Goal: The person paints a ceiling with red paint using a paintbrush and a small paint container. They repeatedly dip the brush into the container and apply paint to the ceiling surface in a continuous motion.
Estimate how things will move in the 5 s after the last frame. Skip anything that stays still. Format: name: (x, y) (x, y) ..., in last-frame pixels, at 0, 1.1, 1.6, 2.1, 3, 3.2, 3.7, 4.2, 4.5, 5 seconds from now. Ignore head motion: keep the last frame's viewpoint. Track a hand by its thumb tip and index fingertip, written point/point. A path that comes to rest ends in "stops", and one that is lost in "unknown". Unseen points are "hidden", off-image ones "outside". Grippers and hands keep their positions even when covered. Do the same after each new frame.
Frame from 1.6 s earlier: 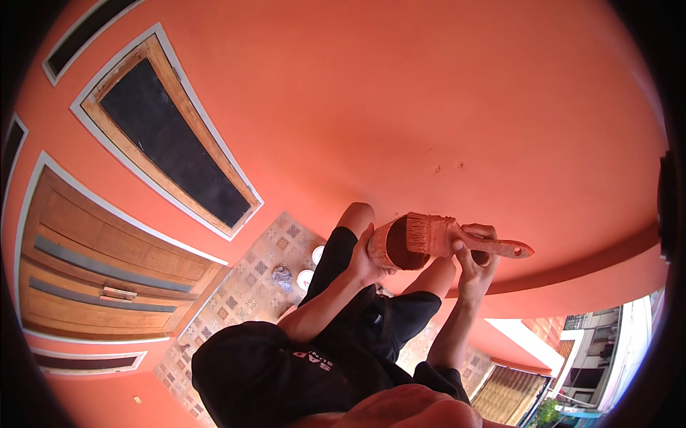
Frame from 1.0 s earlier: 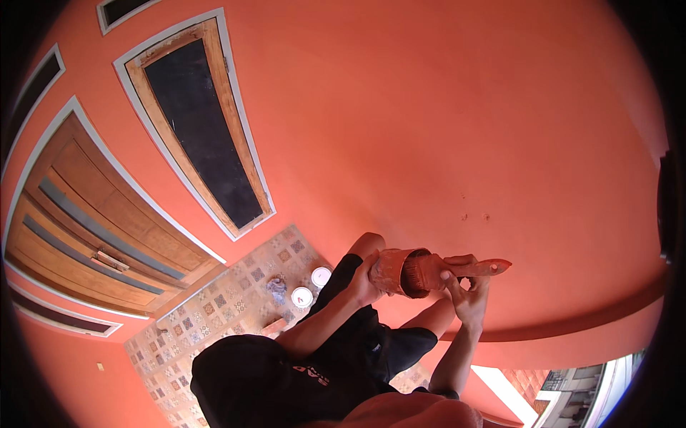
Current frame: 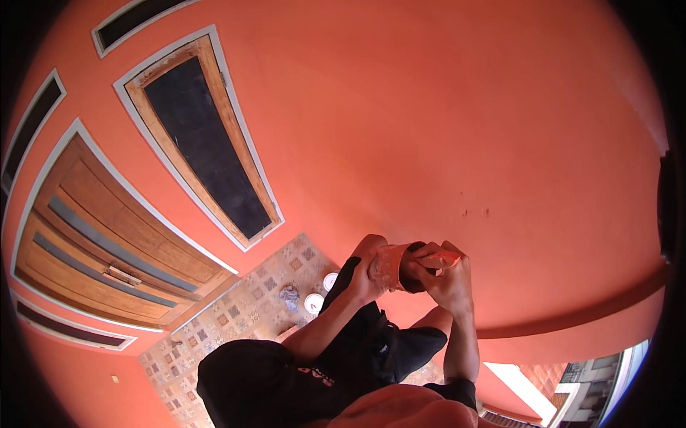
paint-covered flat paintbrush: (431, 262) (458, 271) (440, 281) (460, 288) (468, 273) (465, 268) (469, 264) (503, 264) (506, 268) (496, 272)
small round paint container: (399, 267) (406, 272) (408, 275) (413, 273) (410, 264) (409, 259) (415, 252) (431, 245) (441, 245) (450, 239)
left hand: (368, 250)/(395, 248) (374, 252)/(402, 253) (380, 254)/(411, 255) (380, 256)/(405, 259) (382, 253)/(404, 252) (384, 249)/(403, 248) (386, 241)/(409, 243) (399, 233)/(429, 238) (408, 229)/(438, 236) (418, 219)/(449, 235)
right hand: (413, 266)/(416, 259) (448, 272)/(450, 269) (429, 285)/(434, 273) (448, 281)/(455, 277) (480, 272)/(478, 272) (476, 268)/(476, 266) (475, 265)/(480, 261) (511, 271)/(512, 260) (510, 272)/(513, 257) (503, 278)/(505, 263)

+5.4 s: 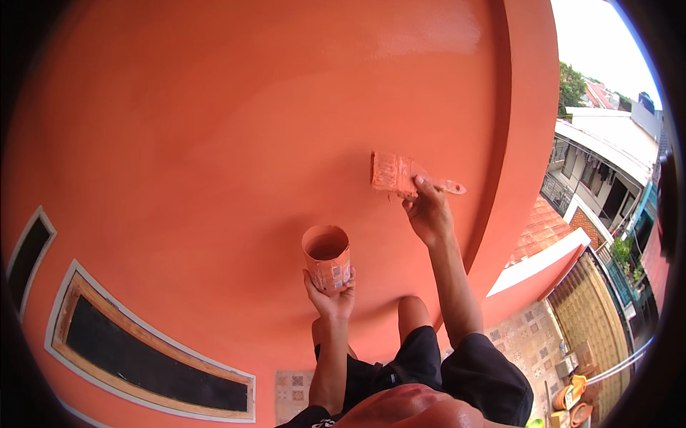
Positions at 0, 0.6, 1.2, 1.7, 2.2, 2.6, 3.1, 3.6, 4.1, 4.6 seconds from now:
paint-covered flat paintbrush: (415, 179) (365, 86) (515, 93) (359, 88) (435, 76) (437, 64) (359, 99) (507, 73) (442, 70) (431, 97)
right hand: (418, 177)/(417, 173) (350, 80)/(349, 70) (502, 86)/(501, 76) (353, 90)/(349, 77) (431, 76)/(428, 58) (422, 62)/(425, 52) (366, 93)/(353, 78) (488, 59)/(495, 50) (427, 70)/(427, 56) (421, 92)/(417, 76)

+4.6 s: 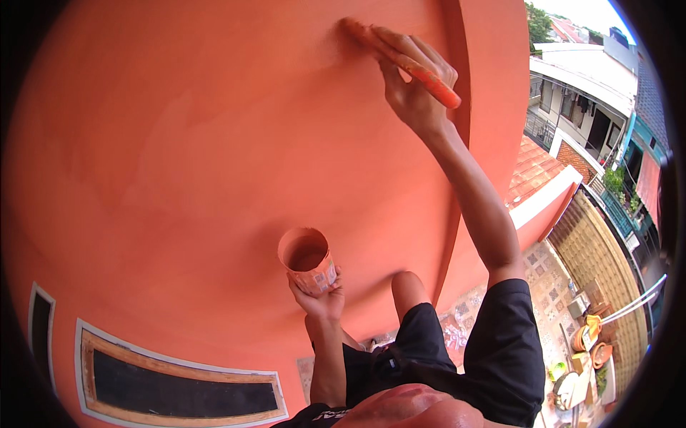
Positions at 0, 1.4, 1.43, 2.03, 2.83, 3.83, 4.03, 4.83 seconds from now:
paint-covered flat paintbrush: (397, 59) (313, 100) (283, 119) (431, 23) (394, 31) (349, 58) (197, 175) (189, 185)
small round paint container: (307, 260) (314, 273) (314, 273) (315, 272) (317, 281) (323, 282) (319, 284) (310, 294)
left hand: (289, 272)/(312, 254) (294, 290)/(310, 267) (294, 291)/(310, 269) (296, 292)/(308, 270) (298, 302)/(308, 279) (306, 307)/(315, 285) (301, 310)/(310, 288) (295, 321)/(303, 298)
right hand: (382, 54)/(373, 34) (327, 83)/(310, 63) (290, 110)/(268, 92) (408, 23)/(410, 8) (370, 25)/(372, 9) (321, 59)/(311, 37) (209, 168)/(187, 165) (196, 183)/(177, 184)

